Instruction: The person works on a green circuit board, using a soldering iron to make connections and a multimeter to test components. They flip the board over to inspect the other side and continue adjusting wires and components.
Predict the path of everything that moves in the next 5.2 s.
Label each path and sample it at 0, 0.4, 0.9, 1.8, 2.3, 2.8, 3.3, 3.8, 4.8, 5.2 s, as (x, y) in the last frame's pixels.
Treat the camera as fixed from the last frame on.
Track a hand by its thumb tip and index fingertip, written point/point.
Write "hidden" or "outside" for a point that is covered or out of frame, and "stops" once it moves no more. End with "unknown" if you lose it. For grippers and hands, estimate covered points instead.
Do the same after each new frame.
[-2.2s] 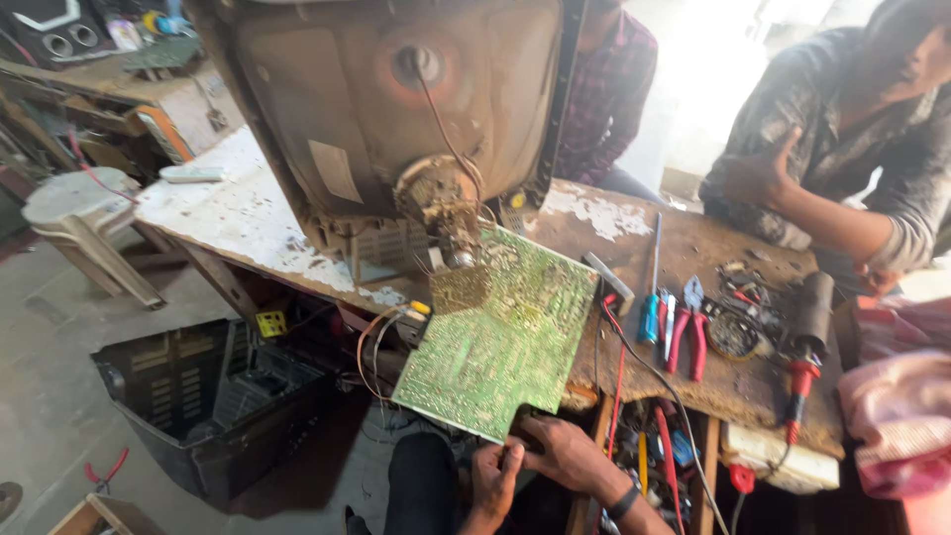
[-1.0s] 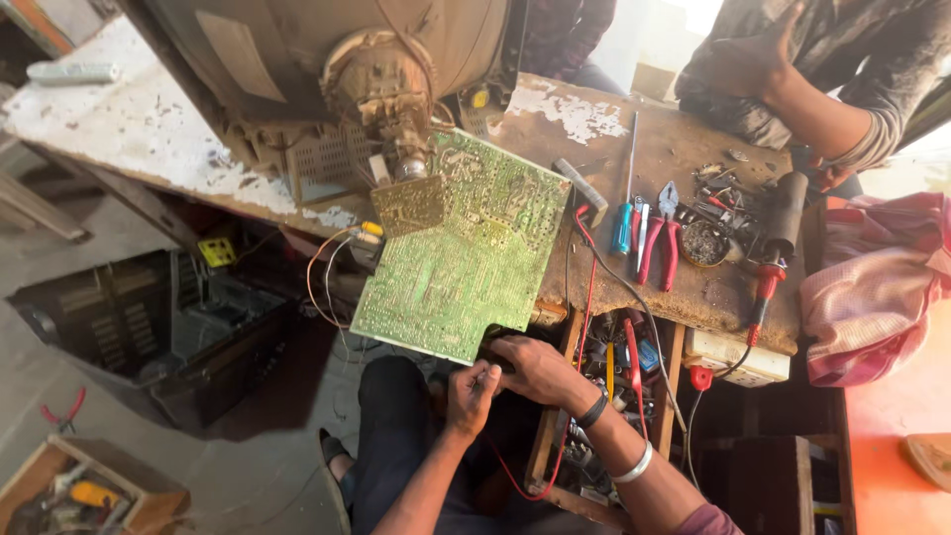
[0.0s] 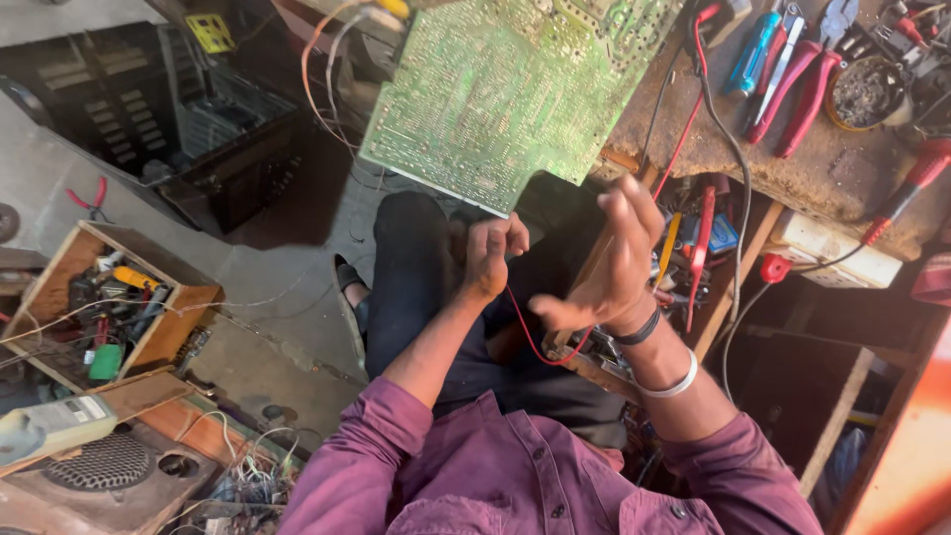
green circuit board: (513, 82) (509, 84) (509, 88) (496, 94) (491, 95) (495, 94) (498, 90) (513, 79) (507, 89) (506, 92)
left hand: (491, 231)/(517, 246) (489, 229)/(518, 246) (506, 223)/(520, 249) (481, 199)/(489, 202) (468, 202)/(480, 194) (481, 197)/(478, 198) (472, 204)/(478, 200) (464, 205)/(481, 204) stops
right hand: (528, 293)/(605, 229) (551, 307)/(601, 162) (496, 335)/(494, 243) (494, 286)/(481, 262) (494, 285)/(483, 260) (495, 283)/(486, 258) (497, 281)/(490, 254) (506, 254)/(502, 219) stops

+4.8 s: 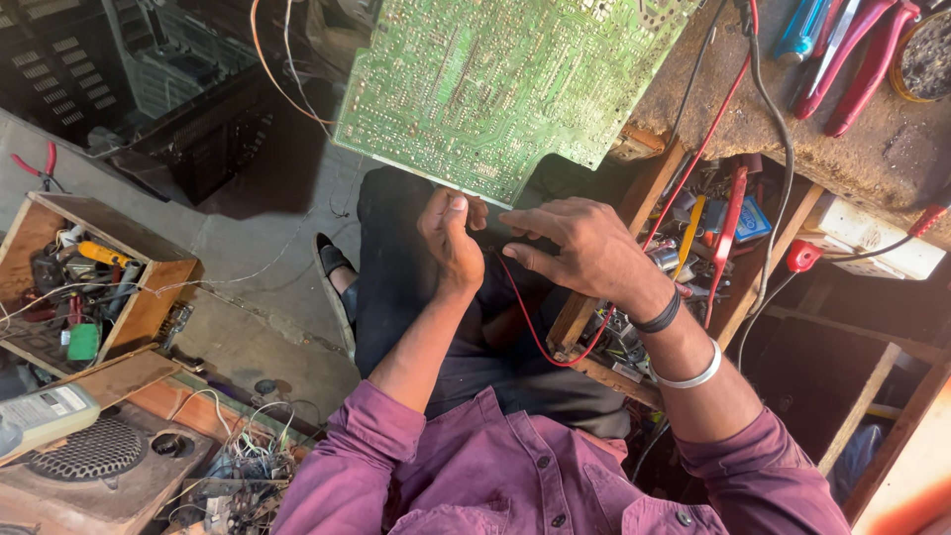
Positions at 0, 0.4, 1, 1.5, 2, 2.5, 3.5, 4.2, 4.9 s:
green circuit board: (505, 67) (504, 70) (503, 56) (502, 17) (493, 11) (501, 16) (488, 8) outside (518, 58)
right hand: (511, 256)/(506, 219) (510, 256)/(507, 219) (513, 254)/(510, 215) (523, 257)/(518, 217) (525, 260)/(520, 220) (525, 262)/(521, 224) (534, 255)/(525, 219) (535, 251)/(528, 216) (514, 256)/(510, 220)

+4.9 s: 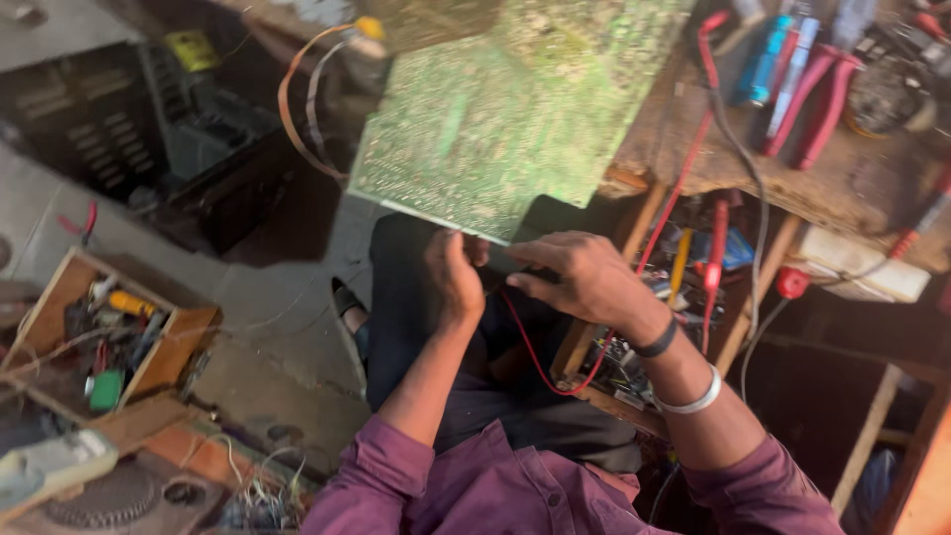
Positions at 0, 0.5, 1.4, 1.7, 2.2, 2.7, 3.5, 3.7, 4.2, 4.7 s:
green circuit board: (513, 107) (510, 112) (509, 125) (522, 110) (511, 99) (510, 86) (504, 94) (516, 93) (528, 88) (523, 81)
left hand: (448, 228)/(473, 239) (447, 230)/(477, 242) (447, 230)/(476, 242) (448, 230)/(477, 248) (458, 222)/(487, 249) (464, 219)/(489, 229) (461, 220)/(490, 233) (476, 226)/(495, 233) stops
right hand: (515, 284)/(510, 251) (515, 288)/(509, 255) (513, 288)/(511, 255) (517, 284)/(511, 256) (517, 284)/(514, 260) (523, 265)/(538, 247) (518, 233)/(505, 248) (514, 236)/(503, 253) (529, 238)/(525, 251) (532, 233)/(530, 242)

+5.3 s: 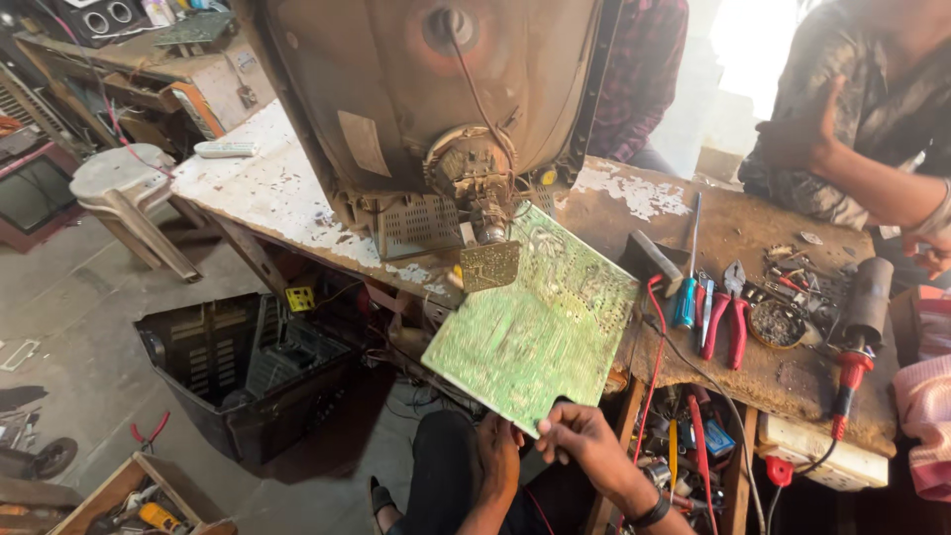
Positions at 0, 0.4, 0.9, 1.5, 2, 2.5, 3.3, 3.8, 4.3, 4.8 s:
green circuit board: (535, 324) (534, 318) (540, 306) (542, 304) (539, 301) (551, 304) (539, 298) (525, 286) (541, 297) (534, 299)
red power plug: (779, 470) (779, 470) (779, 470) (779, 470) (779, 470) (779, 470) (779, 470) (779, 470) (770, 457) (817, 506)
left hand: (502, 405)/(514, 424) (500, 411)/(515, 424) (505, 408)/(517, 420) (503, 404)/(518, 415) (503, 405)/(518, 417) (512, 407)/(524, 421) (545, 426)/(539, 414) (542, 416)/(550, 415) (545, 412)/(555, 413) (538, 412)/(548, 411)
right hand: (538, 422)/(538, 433) (538, 417)/(535, 426) (545, 407)/(545, 412) (541, 405)/(544, 414) (551, 405)/(555, 409) (550, 408)/(555, 417) (559, 411)/(564, 408) (756, 470)/(746, 472) (775, 459)/(758, 451) (833, 523)/(881, 528)

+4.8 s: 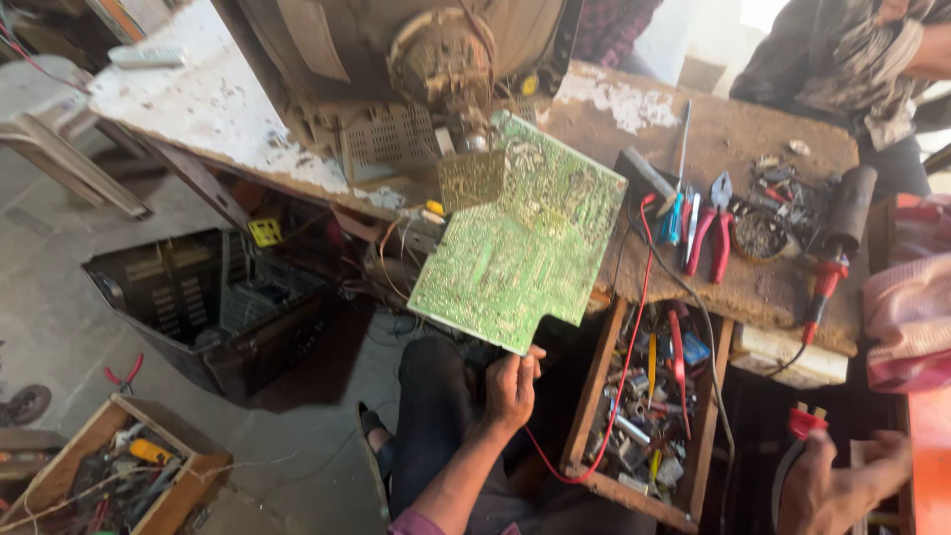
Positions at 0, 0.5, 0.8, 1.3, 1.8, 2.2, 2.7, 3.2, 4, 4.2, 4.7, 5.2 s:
green circuit board: (520, 238) (530, 251) (533, 253) (525, 258) (530, 260) (529, 259) (531, 244) (525, 244) (534, 243) (533, 246) (523, 266) (522, 274)
cable with yellow and white RCA plugs: (432, 211) (432, 211) (432, 211) (432, 211) (449, 229) (447, 231) hidden hidden (350, 353) (380, 384) hidden hidden
left hand: (529, 355)/(540, 353) (537, 368)/(535, 364) (531, 373)/(516, 354) (417, 265)/(419, 260) (447, 228)/(447, 229) (422, 219)/(423, 232) (454, 227)/(449, 220) (448, 222)/(443, 211) (346, 341)/(344, 345) (347, 402)/(338, 408) (415, 328)/(443, 293) (398, 326)/(433, 296)
right hand: (819, 437)/(866, 438) (555, 362)/(537, 359) (545, 357)/(536, 361) (537, 360)/(534, 368) (539, 361)/(536, 372) (539, 362)/(536, 372) (539, 358)/(535, 365) (542, 353)/(540, 360) (544, 363)/(540, 362) (552, 377)/(540, 358) (550, 394)/(529, 363) (623, 320)/(607, 309)

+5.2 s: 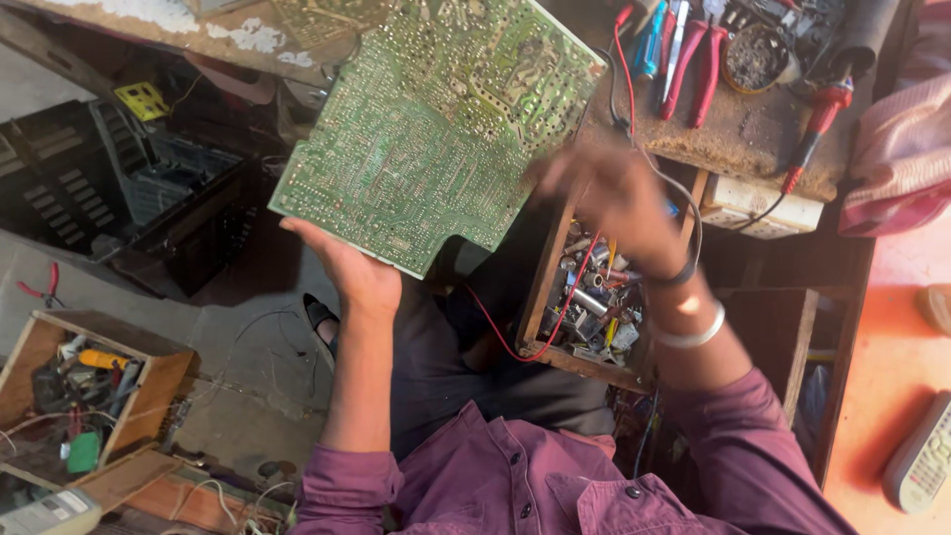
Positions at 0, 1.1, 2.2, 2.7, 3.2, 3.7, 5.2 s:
green circuit board: (438, 131) (304, 299) (331, 349) (356, 243) (392, 120) (383, 106) (382, 110)
left hand: (282, 225)/(327, 176) (47, 418)/(169, 299) outside/(202, 326) (289, 330)/(271, 329) (310, 217)/(310, 184) (281, 240)/(241, 190) (431, 272)/(418, 270)
right hand: (563, 187)/(543, 173) (537, 200)/(487, 231) (512, 171)/(498, 193) (539, 165)/(508, 96) (502, 127)/(520, 71) (483, 155)/(511, 73) (493, 145)/(525, 96)

